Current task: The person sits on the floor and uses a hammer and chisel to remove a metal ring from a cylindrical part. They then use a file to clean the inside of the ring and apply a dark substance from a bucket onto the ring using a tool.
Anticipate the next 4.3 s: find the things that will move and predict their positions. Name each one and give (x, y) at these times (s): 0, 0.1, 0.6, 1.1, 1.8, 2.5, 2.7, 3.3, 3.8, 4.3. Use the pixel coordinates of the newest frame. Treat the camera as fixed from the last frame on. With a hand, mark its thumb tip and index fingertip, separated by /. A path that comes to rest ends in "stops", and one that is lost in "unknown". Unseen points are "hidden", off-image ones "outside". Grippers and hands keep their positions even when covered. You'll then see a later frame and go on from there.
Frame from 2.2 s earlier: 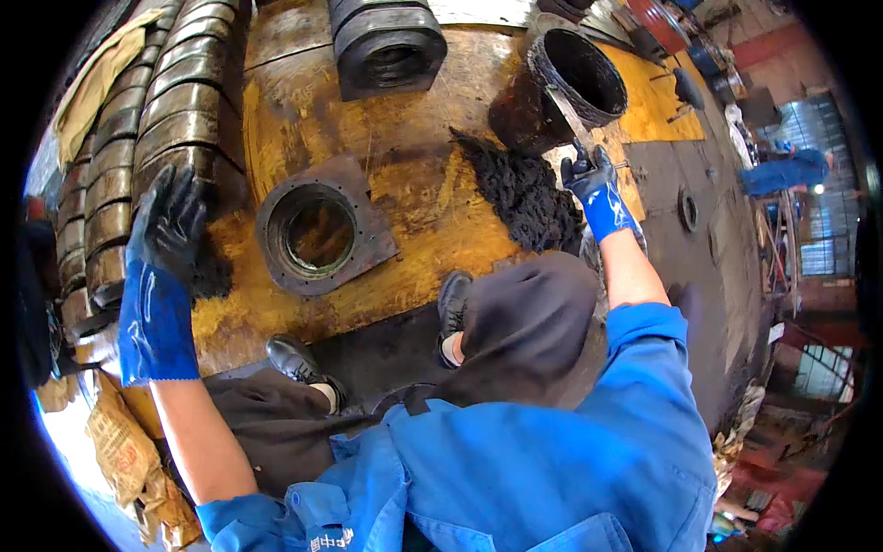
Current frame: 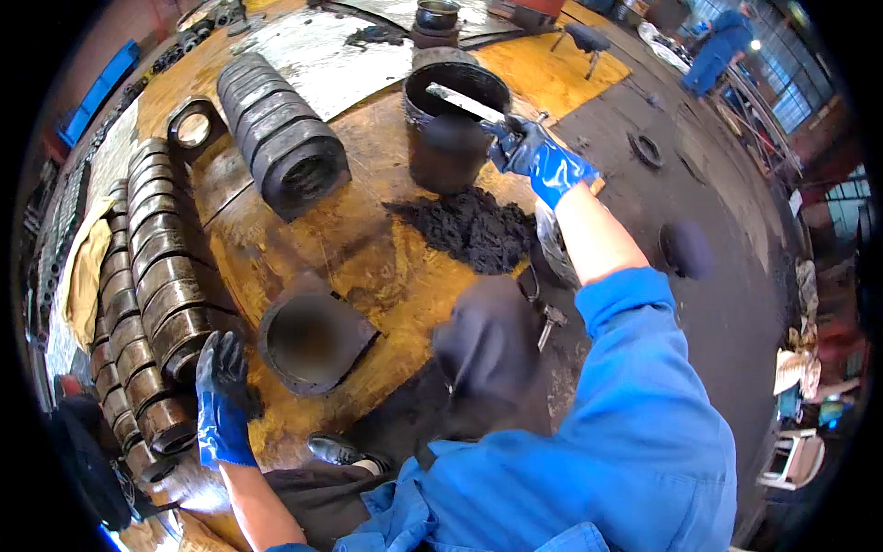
steel bearing housing with round bore: (315, 335) (315, 335) (315, 335) (315, 335) (311, 340) (310, 326) (312, 316) (319, 306) (332, 268) (334, 275)
flat metal scraper with bolt cross-handle: (476, 108) (505, 132) (577, 287) (624, 300) (339, 235) (358, 219) (366, 215) (372, 220) (367, 242) (376, 247)
left hand: (206, 356)/(216, 335) (207, 366)/(214, 345) (204, 372)/(215, 352) (223, 375)/(231, 358) (283, 390)/(290, 384) (293, 367)/(290, 362) (283, 355)/(291, 352) (299, 332)/(297, 335) (331, 278)/(313, 284) (279, 255)/(270, 253)
right hand: (506, 119)/(501, 120) (539, 149)/(529, 151) (584, 298)/(582, 283) (633, 298)/(630, 285) (373, 240)/(377, 224) (372, 239)/(376, 227) (373, 231)/(376, 219) (375, 237)/(374, 226) (372, 254)/(371, 255) (380, 255)/(376, 264)

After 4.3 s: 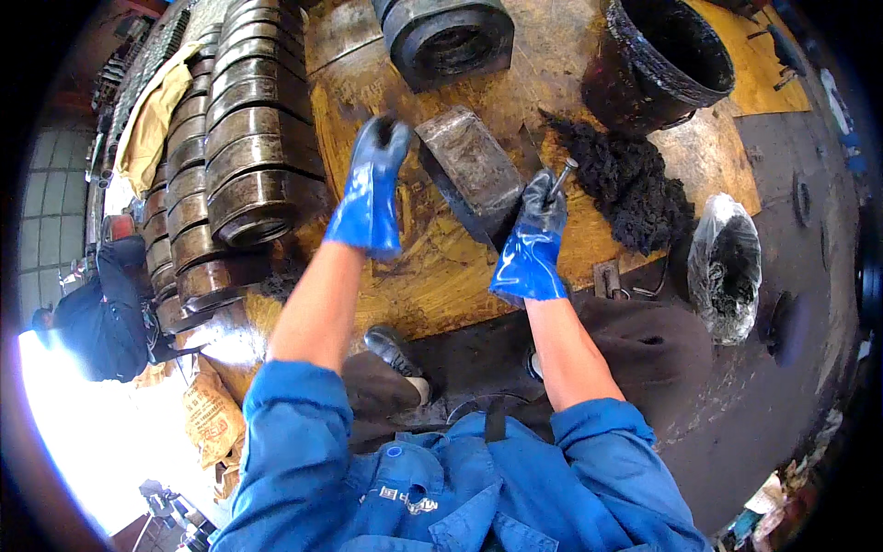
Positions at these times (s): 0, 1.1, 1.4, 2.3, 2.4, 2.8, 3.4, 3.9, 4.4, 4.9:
steel bearing housing with round bore: (469, 174) (441, 184) (442, 182) (451, 178) (450, 178) (450, 178) (441, 183) stops
flat metal scraper with bolt cross-handle: (538, 166) (489, 94) (593, 58) (495, 237) (492, 235) (481, 235) (465, 238) (465, 240) (457, 237) (451, 215)
left hand: (408, 130)/(396, 121) (366, 183)/(384, 192) (374, 192)/(365, 184) (385, 185)/(373, 176) (384, 183)/(373, 175) (384, 184)/(369, 173) (461, 293)/(454, 252) (477, 281)/(477, 255) (460, 257)/(464, 233) (447, 238)/(443, 218)
right hand: (539, 179)/(527, 184) (493, 105)/(496, 95) (606, 110)/(601, 94) (527, 259)/(512, 239) (525, 254)/(510, 239) (506, 252)/(492, 237) (477, 269)/(476, 250) (478, 282)/(484, 274) (571, 192)/(565, 149) (606, 373)/(609, 373)

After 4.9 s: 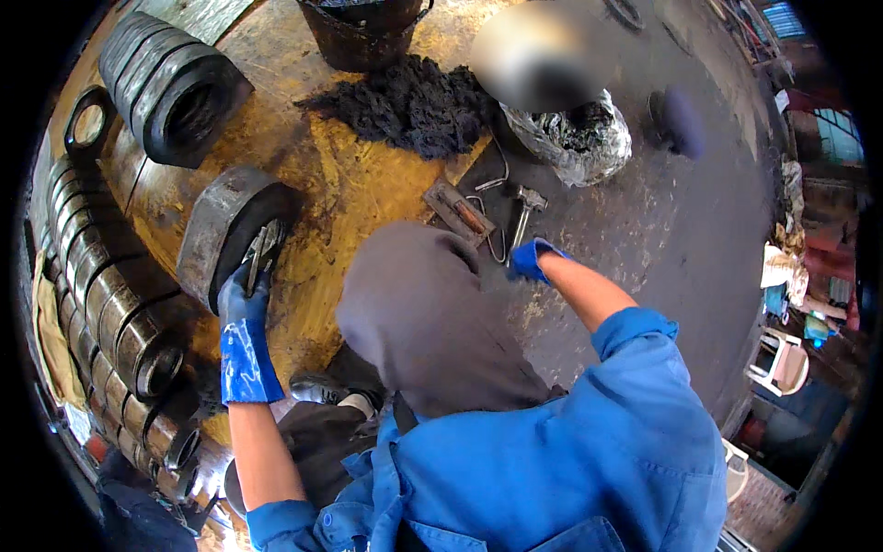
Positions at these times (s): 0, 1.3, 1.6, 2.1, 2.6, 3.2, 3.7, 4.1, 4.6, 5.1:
flat metal scraper with bolt cross-handle: (257, 253) (262, 256) (265, 263) (278, 265) (287, 261) (281, 259) stops
steel hammer: (527, 210) (527, 210) (527, 210) hidden hidden (294, 167) (290, 321) (313, 311) (320, 316) (312, 304)
left hand: (265, 273)/(255, 259) (273, 278)/(266, 256) (275, 281)/(270, 260) (287, 287)/(288, 263) (290, 271)/(288, 255) (284, 276)/(285, 258) (290, 281)/(290, 260) stops
right hand: (514, 277)/(519, 274) (492, 275)/(483, 280) (524, 239)/(533, 240) (550, 251)/(559, 242) (610, 203)/(612, 183) (328, 214)/(331, 183) (341, 303)/(340, 293) (347, 291)/(352, 288) (347, 294)/(349, 287) (349, 281)/(348, 286)

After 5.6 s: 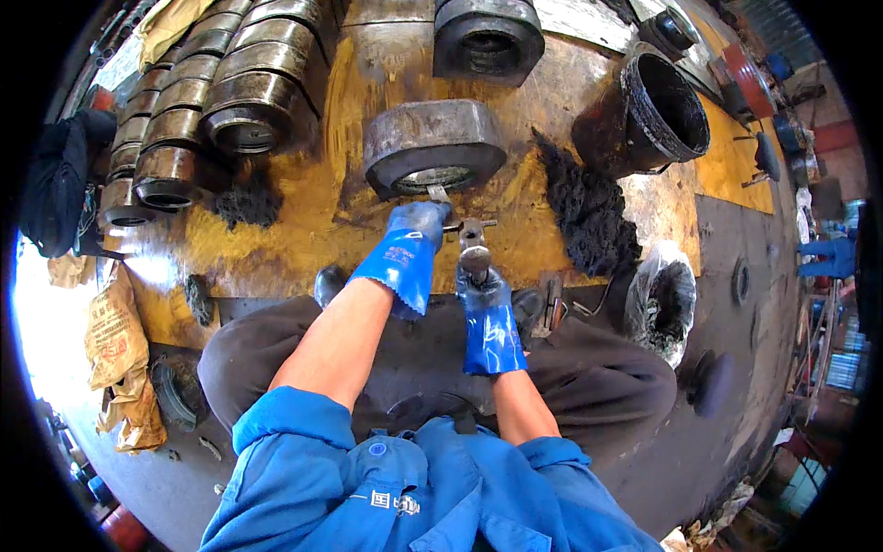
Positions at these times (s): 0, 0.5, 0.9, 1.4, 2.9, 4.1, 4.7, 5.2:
left hand: (424, 223)/(444, 208) (425, 225)/(439, 209) (426, 221)/(437, 210) (426, 221)/(438, 208) (438, 214)/(441, 206) (397, 218)/(430, 203) (404, 222)/(430, 208) (415, 235)/(437, 211)
right hand: (462, 273)/(463, 268) (463, 273)/(465, 263) (462, 272)/(463, 261) (462, 272)/(466, 261) (463, 274)/(465, 262) (607, 347)/(611, 346) (615, 244)/(615, 216) (439, 227)/(446, 228)

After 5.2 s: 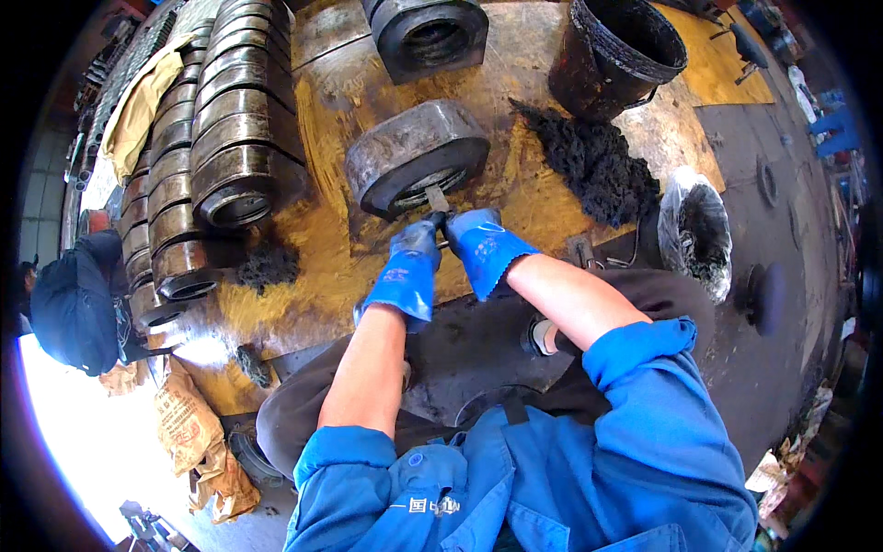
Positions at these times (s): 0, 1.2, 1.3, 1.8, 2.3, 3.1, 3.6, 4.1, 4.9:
steel bearing housing with round bore: (417, 157) (417, 172) (419, 175) (452, 224) (422, 230) (393, 209) stops
flat metal scraper with bolt cross-handle: (439, 207) (452, 235) (454, 238) (514, 287) (573, 230) (563, 210) (566, 140) hidden hidden
thin greasy metal ring: hidden hidden hidden (452, 223) (419, 235) (390, 217) stops
left hand: (428, 247)/(442, 216) (441, 203)/(434, 187) (437, 209)/(435, 192) (480, 275)/(462, 248) (366, 262)/(382, 253) (301, 174)/(290, 156) (365, 218)/(381, 208) (364, 210)/(370, 208) (369, 206)/(374, 202)
right hand: (449, 231)/(457, 228) (452, 245)/(468, 238) (451, 239)/(471, 240) (526, 304)/(532, 290) (606, 251)/(600, 226) (602, 232)/(590, 204) (613, 200)/(597, 167) unknown

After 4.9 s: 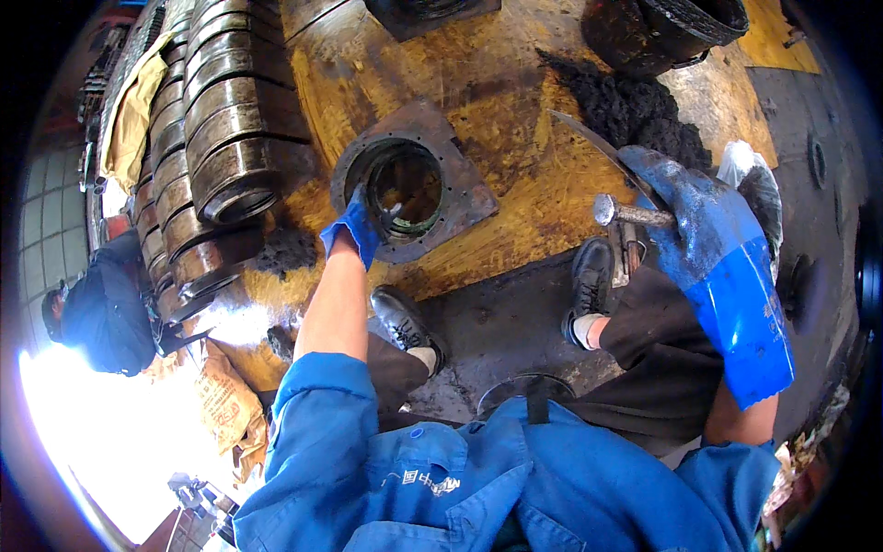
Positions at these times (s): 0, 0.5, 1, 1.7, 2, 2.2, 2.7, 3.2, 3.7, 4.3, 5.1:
flat metal scraper with bolt cross-handle: hidden hidden hidden hidden hidden (587, 156) (599, 140) (460, 135) (383, 271) (380, 269) (397, 213)
thin greasy metal ring: (406, 193) (406, 193) (406, 194) (409, 193) (410, 197) (402, 202) (385, 207) (336, 187) (339, 217) (345, 214) (352, 227)
left hand: (379, 187)/(387, 179) (388, 191)/(400, 182) (418, 163)/(426, 176) (401, 174)/(412, 184) (380, 175)/(390, 183) (383, 190)/(387, 191) (377, 208)/(372, 197) (300, 215)/(302, 209) (303, 229)/(309, 224) (304, 226)/(310, 223) (314, 241)/(320, 241)

